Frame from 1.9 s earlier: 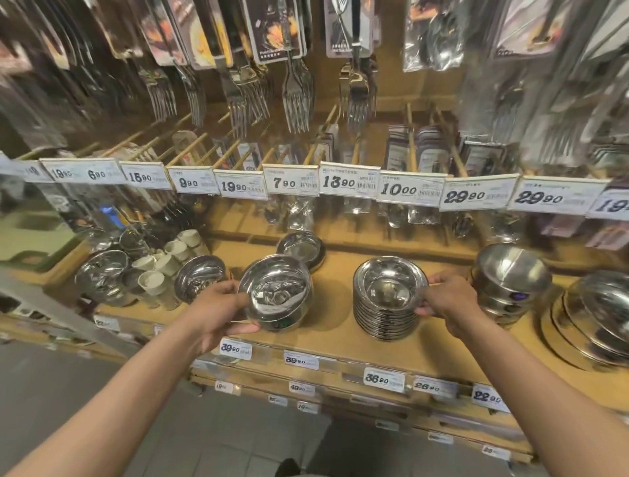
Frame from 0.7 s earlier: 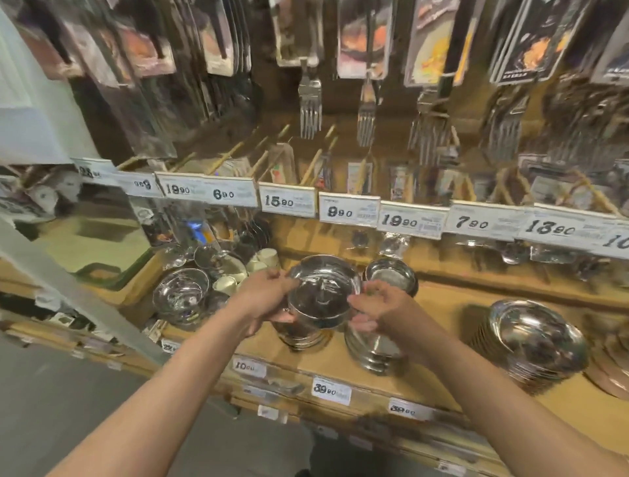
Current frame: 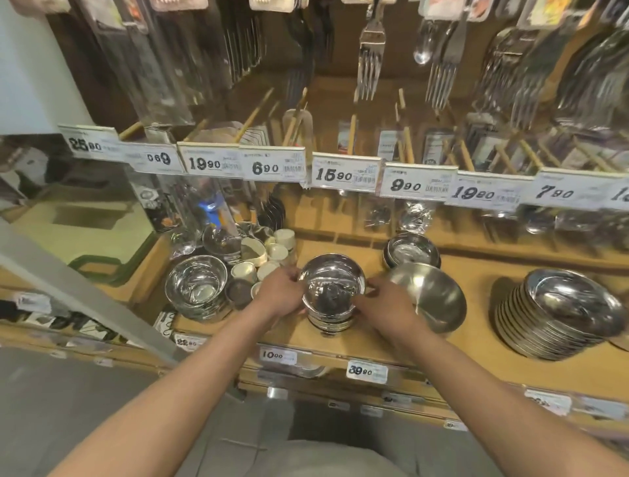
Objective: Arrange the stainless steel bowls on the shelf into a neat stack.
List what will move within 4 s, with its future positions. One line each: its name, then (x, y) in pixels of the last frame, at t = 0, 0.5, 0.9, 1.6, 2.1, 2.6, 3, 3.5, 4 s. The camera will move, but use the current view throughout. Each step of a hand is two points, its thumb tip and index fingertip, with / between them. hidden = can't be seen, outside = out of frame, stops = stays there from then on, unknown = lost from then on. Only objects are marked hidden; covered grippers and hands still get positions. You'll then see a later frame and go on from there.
polished steel bowl: (332, 283) (334, 288) (337, 288) (335, 282) (336, 274) (334, 262) stops
stack of polished steel bowls: (331, 317) (331, 317) (336, 308) (334, 304) (334, 295) (335, 272) stops
stack of wide brushed steel bowls: (429, 298) (429, 298) (429, 298) (429, 298) (429, 298) (429, 298) (429, 298) (430, 298) (417, 305)
left hand: (307, 284)/(313, 289) (310, 274)/(314, 281) (314, 268)/(325, 286) (309, 267)/(321, 285) (305, 267)/(322, 276) (300, 270)/(317, 281) (367, 311)/(378, 312) (397, 286)/(410, 294) (377, 284)/(385, 285)
right hand: (353, 294)/(354, 291) (354, 288)/(359, 284) (362, 279)/(344, 287) (365, 277)/(346, 286) (361, 282)/(344, 286) (364, 288)/(348, 291) (475, 343)/(462, 339) (474, 295)/(460, 303) (443, 262)/(437, 260)

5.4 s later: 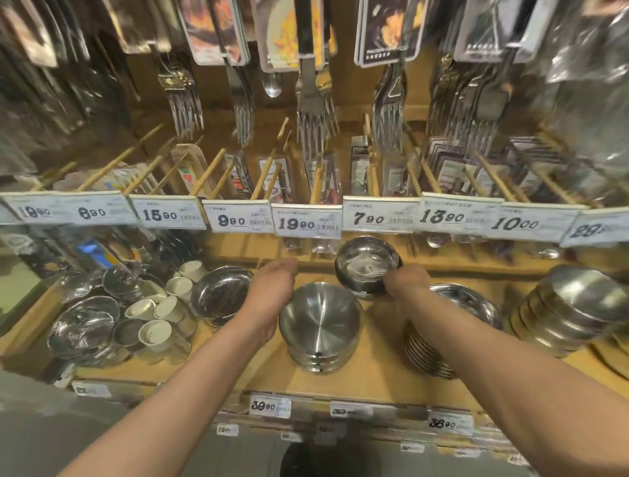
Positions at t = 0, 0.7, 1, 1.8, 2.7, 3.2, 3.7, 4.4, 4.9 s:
small polished steel bowl: (368, 263) (406, 285) (434, 295) (410, 272) (385, 283) (394, 285) (383, 293) (284, 299) (218, 279)
shallow steel dish: (366, 289) (405, 320) (432, 332) (467, 299) (460, 316) stops
left hand: (294, 266)/(299, 260) (381, 298)/(385, 296) (401, 306)/(404, 308) (383, 269)/(385, 270) (358, 294)/(365, 291) (364, 293)/(375, 291) (357, 305)/(365, 292) (255, 291)/(263, 295) (183, 276)/(184, 286)
right hand: (388, 283)/(391, 285) (442, 316)/(436, 312) (476, 327)/(460, 314) (476, 312)/(478, 297) (489, 334)/(496, 322) (487, 333)/(498, 317) (507, 315)/(519, 317) (316, 302)/(309, 304) (248, 277)/(247, 282)

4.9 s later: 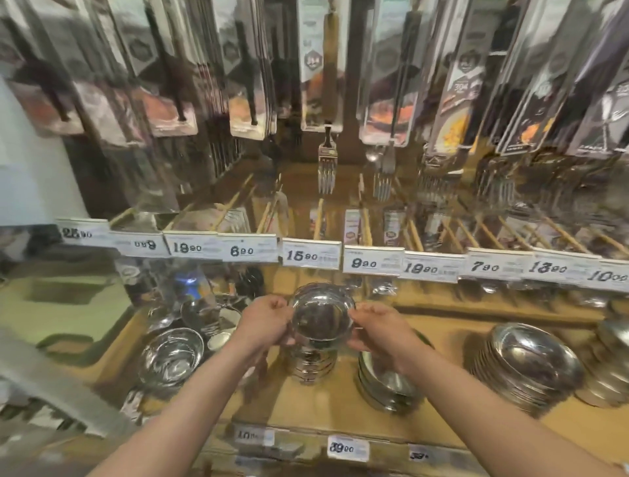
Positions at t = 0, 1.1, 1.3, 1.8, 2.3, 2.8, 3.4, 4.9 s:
small polished steel bowl: (321, 315) (309, 320) (310, 320) (310, 318) (307, 316) hidden hidden hidden
left hand: (291, 311)/(294, 320) (282, 305)/(286, 317) (279, 310)/(289, 320) (280, 310)/(293, 321) (266, 315)/(275, 320) (349, 343)/(353, 349) (574, 436)/(584, 457) (628, 412)/outside
right hand: (348, 314)/(346, 319) (335, 306)/(326, 317) (336, 313)/(326, 317) (339, 316)/(326, 323) (377, 325)/(370, 327) (519, 400)/(502, 395) outside outside

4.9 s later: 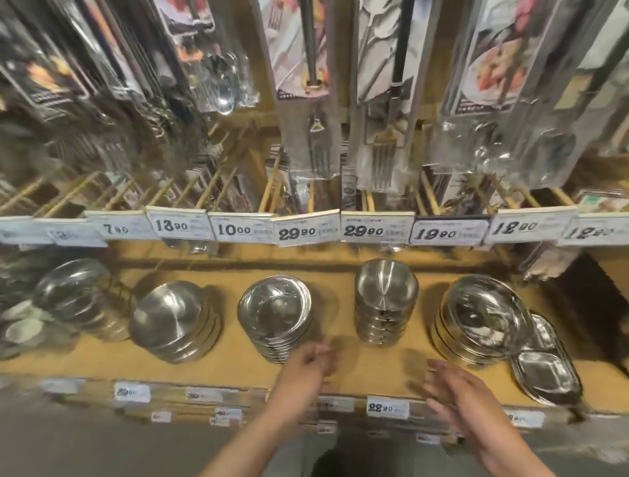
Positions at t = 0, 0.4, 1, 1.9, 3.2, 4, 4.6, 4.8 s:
stack of small brushed steel bowls: (384, 301) (384, 301) (384, 301) (347, 283) (341, 267) stops
stack of large polished steel bowls: (482, 321) (482, 321) (482, 321) (482, 321) (469, 318) (366, 334) stops
left hand: (326, 356)/(335, 353) (274, 389)/(286, 381) (341, 303)/(356, 298) (321, 280)/(341, 276) (437, 298)/(459, 307) (327, 333)/(348, 337) (245, 352)/(257, 357) (225, 322)/(239, 321)
right hand: (438, 373)/(425, 366) (397, 365)/(391, 359) (421, 307)/(410, 299) (370, 258)/(357, 261) (514, 322)/(490, 316) (404, 327)/(388, 323) (329, 383)/(325, 380) (302, 344)/(305, 331)

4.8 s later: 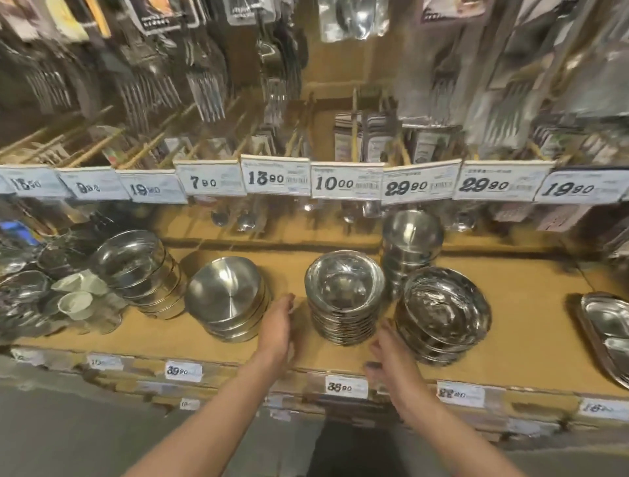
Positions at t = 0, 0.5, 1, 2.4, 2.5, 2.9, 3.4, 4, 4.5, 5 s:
tall stack of shallow steel dishes: (344, 296) (344, 297) (338, 298) (606, 325) (590, 323) (537, 303) (538, 285) (553, 282) stops
left hand: (291, 296)/(301, 297) (309, 273)/(328, 282) (295, 271)/(320, 282) (589, 284)/(610, 294) (579, 286)/(590, 294) (512, 282)/(542, 285) (516, 265)/(544, 265) (541, 261)/(587, 263) (535, 323)/(550, 329) (391, 299)/(404, 306)
right hand: (376, 320)/(372, 309) (382, 293)/(358, 285) (375, 291)/(352, 281) outside outside (623, 295)/(574, 291) (608, 276)/(580, 277) outside/(601, 280) (617, 320)/(582, 325) (525, 311)/(506, 318)

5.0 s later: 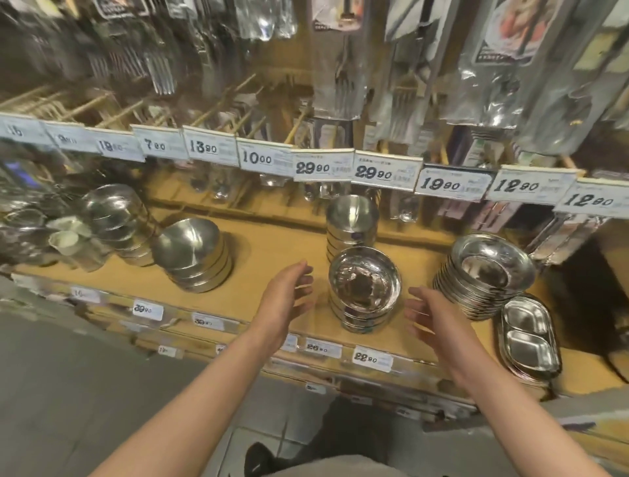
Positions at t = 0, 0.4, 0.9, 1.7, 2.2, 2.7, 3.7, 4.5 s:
stack of polished steel bowls: (121, 223) (121, 223) (121, 223) (121, 223) (122, 219) (129, 222) (140, 234) (282, 246)
left hand: (303, 262)/(316, 270) (280, 253)/(292, 261) (194, 254)/(207, 260) (50, 226)/(74, 228) (90, 207)/(100, 203) (92, 200)/(117, 207) (98, 206)/(138, 220) (262, 223)/(283, 231)
right hand: (416, 287)/(404, 292) (401, 285)/(385, 286) (302, 274)/(291, 278) (123, 224)/(144, 226) (126, 204)/(119, 201) (140, 211)/(133, 207) (158, 223)/(144, 221) (309, 241)/(297, 236)

